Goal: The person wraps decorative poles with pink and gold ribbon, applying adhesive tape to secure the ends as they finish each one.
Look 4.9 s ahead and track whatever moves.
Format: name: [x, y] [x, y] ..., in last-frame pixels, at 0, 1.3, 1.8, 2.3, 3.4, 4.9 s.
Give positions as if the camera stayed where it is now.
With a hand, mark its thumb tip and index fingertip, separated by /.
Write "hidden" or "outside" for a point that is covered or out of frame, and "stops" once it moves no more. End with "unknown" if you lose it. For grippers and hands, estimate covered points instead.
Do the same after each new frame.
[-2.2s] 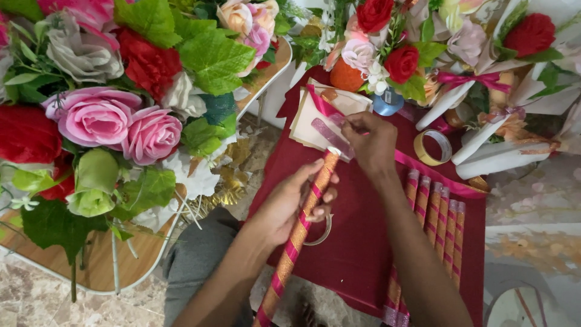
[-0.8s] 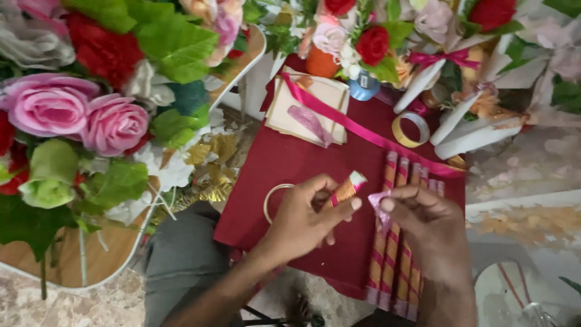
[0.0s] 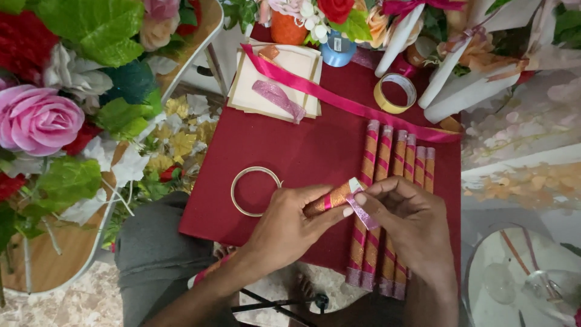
short pink glitter ribbon strip: [361, 211] [351, 187] [357, 188] [343, 223] [366, 227] [371, 230]
left hand: [352, 212]/[355, 202] [341, 195]/[351, 190] [346, 200]/[356, 195] [339, 199]/[345, 190] [346, 203]/[353, 201] [366, 229]/[365, 231]
right hand: [358, 200]/[362, 197] [349, 200]/[353, 190] [359, 198]/[364, 178] [370, 198]/[374, 188] [370, 220]/[367, 206] [368, 220]/[371, 231]

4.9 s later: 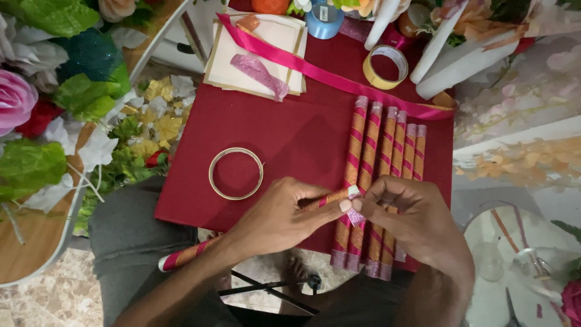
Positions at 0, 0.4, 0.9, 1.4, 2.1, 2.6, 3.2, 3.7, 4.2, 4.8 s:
gold pole with pink spiral ribbon: [260, 228] [259, 228] [281, 264] outside outside outside outside outside [221, 326] [245, 322]
short pink glitter ribbon strip: [355, 213] [358, 205] [393, 249] outside outside outside outside outside outside [377, 324]
left hand: [349, 211]/[350, 214] [350, 206]/[331, 223] [376, 258]/[379, 237] outside/[427, 305] outside outside outside outside outside [358, 318]/outside
right hand: [353, 202]/[356, 213] [370, 204]/[372, 213] outside outside outside outside outside outside outside [385, 300]/[369, 266]

